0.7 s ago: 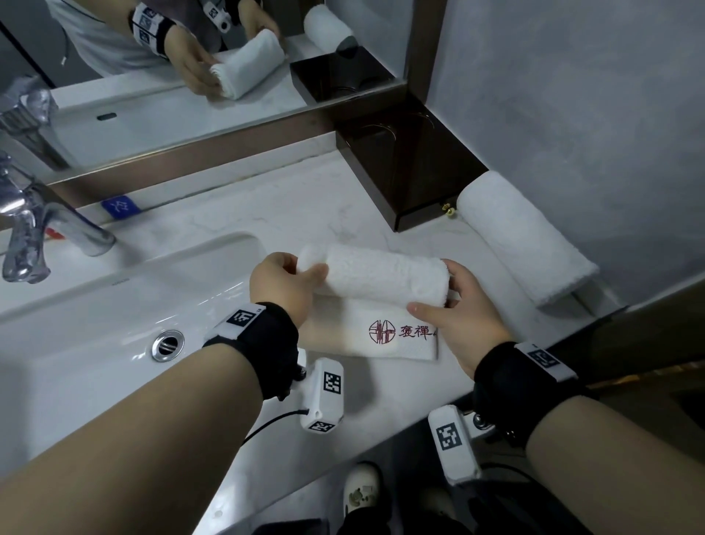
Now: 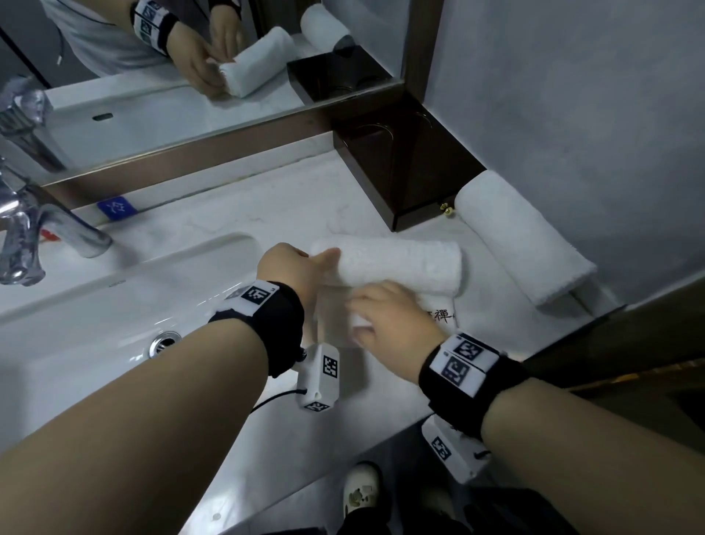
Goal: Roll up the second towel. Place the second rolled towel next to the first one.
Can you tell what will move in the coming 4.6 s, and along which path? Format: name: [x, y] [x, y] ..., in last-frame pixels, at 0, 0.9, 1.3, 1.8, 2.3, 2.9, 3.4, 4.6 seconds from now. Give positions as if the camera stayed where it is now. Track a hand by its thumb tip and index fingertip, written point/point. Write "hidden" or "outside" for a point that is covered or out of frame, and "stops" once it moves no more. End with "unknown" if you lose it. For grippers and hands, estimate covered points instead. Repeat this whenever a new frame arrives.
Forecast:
left hand: [335, 250]/[306, 272] [321, 247]/[310, 258] [320, 237]/[312, 245] [350, 259]/[334, 231] [352, 296]/[328, 292] [349, 295]/[334, 291] [353, 294]/[330, 296] [332, 280]/[327, 254]
right hand: [359, 328]/[354, 309] [337, 358]/[320, 292] [337, 363]/[319, 294] [326, 362]/[320, 295] [342, 339]/[350, 327] [347, 332]/[348, 310] [348, 343]/[350, 326] [388, 326]/[381, 296]

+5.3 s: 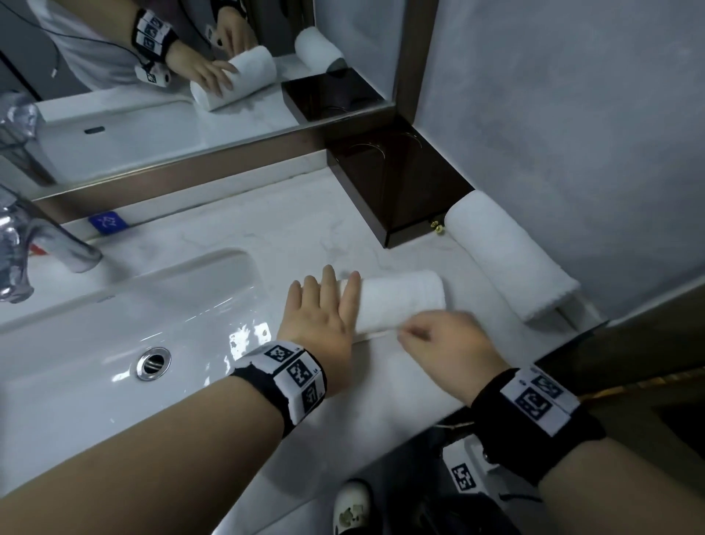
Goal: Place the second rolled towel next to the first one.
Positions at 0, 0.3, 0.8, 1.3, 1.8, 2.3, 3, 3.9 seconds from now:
white towel with red logo: [380, 302] [382, 324] [377, 340] [436, 320] [465, 294] [460, 286] [450, 293] [464, 289]
left hand: [344, 340]/[350, 266] [356, 361]/[356, 303] [328, 360]/[338, 329] [398, 295]/[430, 277] [422, 252]/[453, 233] [407, 255]/[449, 215] [415, 256]/[440, 251] [409, 261]/[444, 208]
right hand: [402, 335]/[399, 334] [393, 330]/[388, 279] [402, 379]/[399, 323] [446, 373]/[467, 312] [462, 345]/[512, 327] [453, 337]/[507, 312] [455, 336]/[502, 305] [487, 378]/[516, 342]

